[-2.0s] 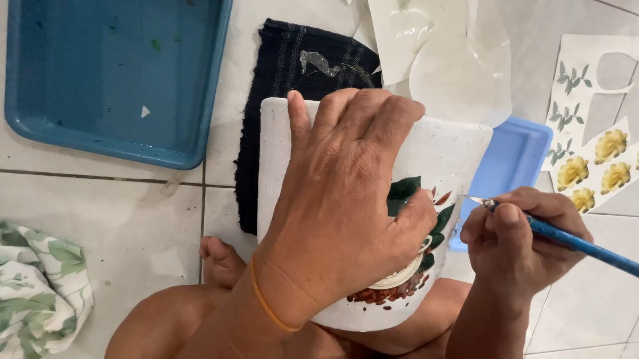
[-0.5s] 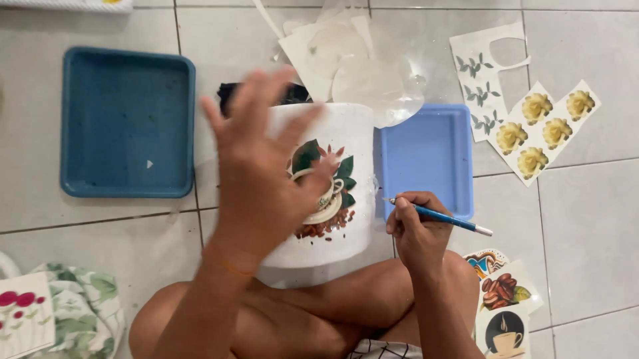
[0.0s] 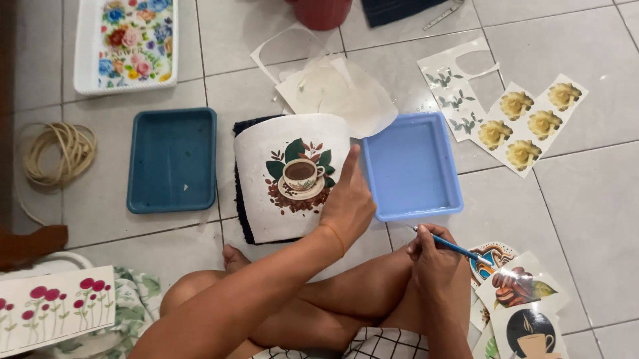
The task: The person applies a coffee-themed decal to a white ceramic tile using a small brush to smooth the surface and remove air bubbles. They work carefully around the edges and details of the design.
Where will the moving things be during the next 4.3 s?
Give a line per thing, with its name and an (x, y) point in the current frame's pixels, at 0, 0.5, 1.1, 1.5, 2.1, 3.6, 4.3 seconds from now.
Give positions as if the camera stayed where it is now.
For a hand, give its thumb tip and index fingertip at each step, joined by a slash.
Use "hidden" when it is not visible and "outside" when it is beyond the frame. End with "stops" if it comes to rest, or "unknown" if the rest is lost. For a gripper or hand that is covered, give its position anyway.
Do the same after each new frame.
white ceramic pot with coffee cup decal: (295, 177) (295, 177) (295, 177) (295, 177) (295, 177) (276, 187) (276, 186)
blue-handled craft knife: (451, 246) (453, 251) (442, 241) (440, 238) (442, 240) (313, 126) (323, 168)
left hand: (364, 203)/(349, 200) (372, 199)/(374, 203) (314, 68)/(330, 76) (333, 51)/(335, 59) (332, 78)/(328, 81) (256, 146)/(251, 121) (259, 151)/(249, 124)
right hand: (421, 225)/(420, 230) (421, 230)/(419, 235) (413, 224)/(410, 227) (412, 222)/(407, 226) (414, 223)/(407, 226) (285, 137)/(293, 144) (296, 165)/(308, 163)

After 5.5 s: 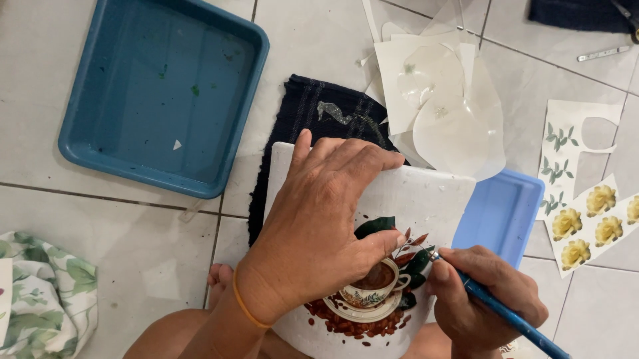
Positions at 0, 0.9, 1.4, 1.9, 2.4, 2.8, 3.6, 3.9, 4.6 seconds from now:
blue-handled craft knife: (502, 309) (509, 312) (535, 236) (533, 285) (534, 276) (530, 230) (535, 230) (535, 236) (550, 252)
right hand: (439, 258)/(445, 253) (444, 262)/(449, 257) (445, 242)/(449, 235) (444, 251)/(448, 246) (446, 250)/(449, 241) (445, 243)/(451, 233) (452, 235)/(455, 226) (457, 234)/(460, 225) (488, 242)/(490, 227)

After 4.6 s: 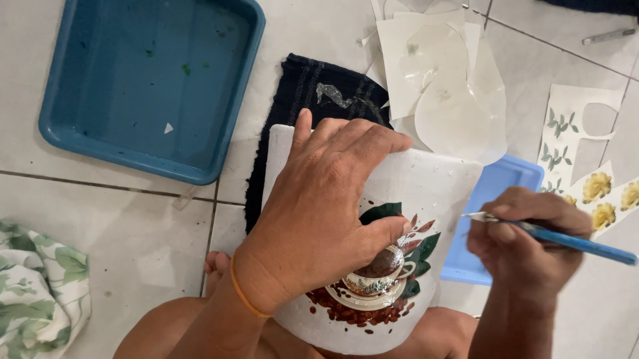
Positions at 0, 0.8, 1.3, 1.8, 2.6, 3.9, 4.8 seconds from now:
blue-handled craft knife: (559, 238) (545, 186) (543, 188) (541, 183) (532, 149) (519, 126) (528, 197)
left hand: (403, 225)/(410, 154) (392, 213)/(411, 152) stops
right hand: (495, 228)/(496, 213) (450, 210)/(447, 210) (445, 212)/(447, 212) (441, 213)/(446, 207) (440, 203)/(447, 220) (440, 194)/(435, 190) (456, 212)/(457, 202)

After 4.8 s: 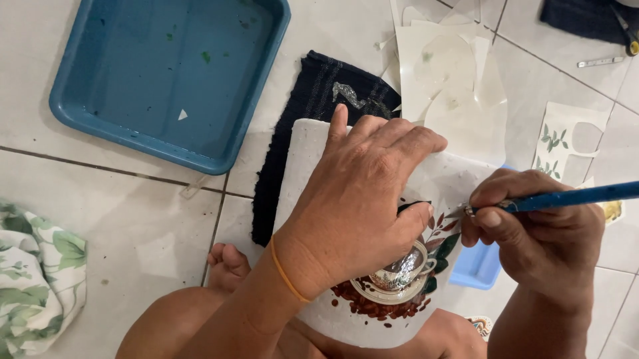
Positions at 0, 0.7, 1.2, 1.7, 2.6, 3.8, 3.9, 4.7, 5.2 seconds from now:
blue-handled craft knife: (554, 199) (554, 191) (553, 188) (554, 180) (559, 178) (523, 291) (523, 294) (474, 296) (471, 296)
left hand: (424, 207)/(441, 148) (422, 205)/(440, 150) (423, 205)/(441, 150) (424, 206)/(440, 149) (424, 206)/(442, 147) (413, 189)/(443, 143) stops
right hand: (483, 211)/(482, 202) (476, 217)/(466, 210) (473, 215)/(464, 207) (472, 207)/(468, 200) (482, 189)/(482, 189) (453, 235)/(472, 237) (459, 236)/(475, 237) (443, 228)/(453, 247) (438, 225)/(453, 243)

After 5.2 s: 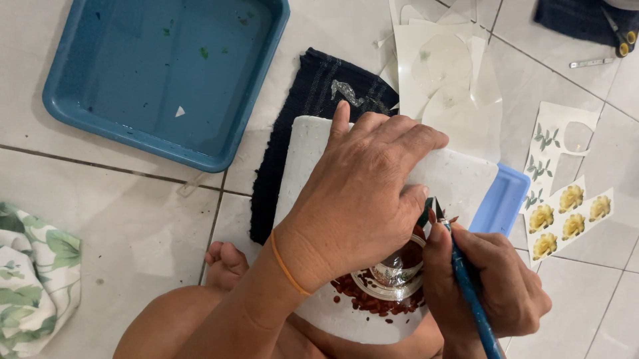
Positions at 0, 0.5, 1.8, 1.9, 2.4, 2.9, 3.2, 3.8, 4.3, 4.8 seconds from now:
blue-handled craft knife: (471, 294) (465, 295) (488, 298) (488, 298) (493, 300) (502, 303) (540, 290) (536, 281) (537, 276) (537, 273)
right hand: (438, 224)/(453, 242) (438, 227)/(449, 244) (443, 237)/(462, 245) (445, 238)/(462, 245) (448, 241)/(470, 246) (453, 241)/(473, 242) (466, 231)/(485, 229) (461, 224)/(475, 223) (464, 221)/(478, 219) (468, 218)/(480, 217)

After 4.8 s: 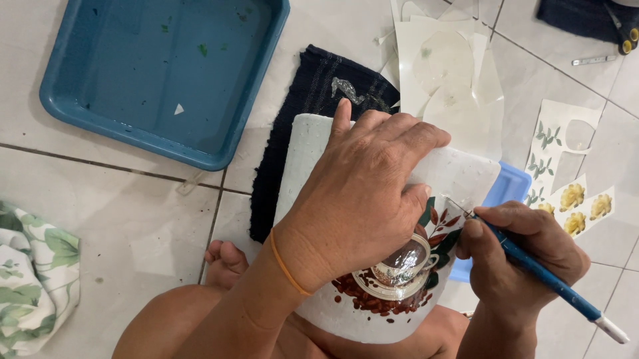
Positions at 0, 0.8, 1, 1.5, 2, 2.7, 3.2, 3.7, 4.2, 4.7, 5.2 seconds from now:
blue-handled craft knife: (539, 273) (543, 294) (540, 285) (536, 275) (539, 288) (536, 289) (537, 278) (546, 258) (569, 275) (548, 250) (548, 248)
left hand: (414, 184)/(445, 142) (438, 211)/(447, 144) (453, 220)/(441, 149) (442, 214)/(439, 152) (451, 213)/(450, 148) (443, 213)/(444, 156) (442, 213)/(443, 154) (443, 213)/(440, 158) (442, 192)/(452, 145) (429, 176)/(449, 144) (446, 173)/(445, 142)
right hand: (469, 217)/(481, 216) (477, 242)/(486, 236) (476, 237)/(487, 230) (474, 226)/(482, 221) (474, 239)/(483, 234) (470, 238)/(475, 235) (481, 227)/(486, 227) (486, 206)/(493, 207) (503, 221)/(508, 216) (469, 201)/(479, 199) (472, 199)/(483, 196)

